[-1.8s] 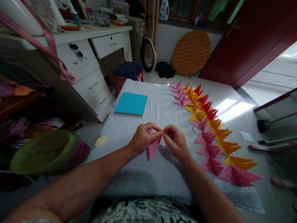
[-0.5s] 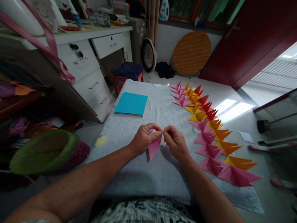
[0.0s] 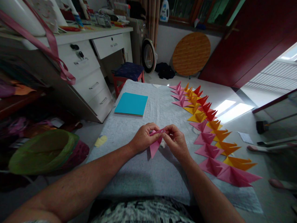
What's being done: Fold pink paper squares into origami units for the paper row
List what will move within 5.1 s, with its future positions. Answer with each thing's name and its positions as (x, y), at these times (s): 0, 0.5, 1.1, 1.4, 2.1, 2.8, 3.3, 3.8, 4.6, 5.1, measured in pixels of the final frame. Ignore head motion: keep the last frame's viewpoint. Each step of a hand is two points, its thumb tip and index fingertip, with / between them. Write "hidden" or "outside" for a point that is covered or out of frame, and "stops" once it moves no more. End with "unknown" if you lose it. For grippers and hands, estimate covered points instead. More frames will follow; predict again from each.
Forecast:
pink origami unit: (155, 142) (161, 136) (161, 135) (157, 136) (158, 137) (169, 115) (184, 105) (183, 109) stops
left hand: (164, 135)/(161, 136) (162, 134)/(157, 124) (160, 134)/(162, 126) (157, 132)/(157, 124) (156, 131)/(158, 133) (152, 125)/(153, 117) (153, 128)/(156, 122) (153, 128)/(156, 124) (152, 126)/(154, 122) (137, 114)/(138, 111)
right hand: (162, 134)/(164, 133) (172, 129)/(172, 133) (169, 132)/(164, 126) (163, 135)/(158, 134) (163, 137)/(163, 137) (169, 129)/(170, 119) (175, 113)/(182, 108) (176, 114)/(181, 111) (175, 117)/(181, 113) (158, 129)/(159, 121)

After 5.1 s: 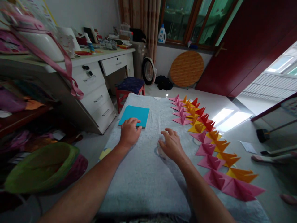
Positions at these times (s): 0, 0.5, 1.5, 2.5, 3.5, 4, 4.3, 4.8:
blue paper sheet: (135, 115) (135, 115) (135, 116) (137, 116) (160, 131) (161, 135) (163, 140) (162, 143)
left hand: (140, 126)/(142, 123) (144, 128)/(144, 123) (144, 126)/(144, 123) (141, 121)/(142, 121) (153, 135)/(153, 135) (151, 143)/(153, 144) (151, 146)/(153, 149) (153, 146)/(156, 140)
right hand: (161, 141)/(161, 133) (159, 142)/(158, 136) (159, 142)/(158, 136) (159, 141)/(158, 136) (164, 136)/(163, 138) (169, 142)/(162, 142) (169, 149)/(166, 151) (170, 147)/(172, 152)

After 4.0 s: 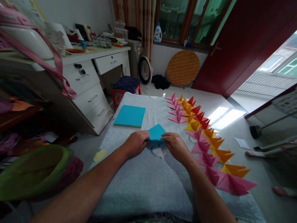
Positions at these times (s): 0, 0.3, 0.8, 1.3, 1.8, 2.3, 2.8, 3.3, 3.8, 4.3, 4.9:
blue paper sheet: (156, 134) (158, 139) (158, 142) (155, 142) (155, 144) (155, 144) (155, 143) (156, 142) (159, 140) (157, 137) (156, 140)
left hand: (146, 142)/(149, 143) (147, 145)/(149, 148) (148, 145)/(152, 139) (146, 141)/(150, 134) (144, 145)/(149, 139) (144, 145)/(149, 140) (143, 145)/(148, 142) (146, 143)/(151, 134) (145, 144)/(149, 146) (149, 144)/(149, 147) (145, 143)/(150, 137)
right hand: (165, 140)/(158, 141) (165, 147)/(162, 150) (166, 145)/(168, 150) (168, 145)/(165, 138) (168, 146)/(165, 140) (166, 144)/(164, 140) (167, 144)/(164, 142) (168, 148)/(165, 139) (173, 145)/(170, 146) (168, 148)/(165, 147) (167, 143)/(166, 140)

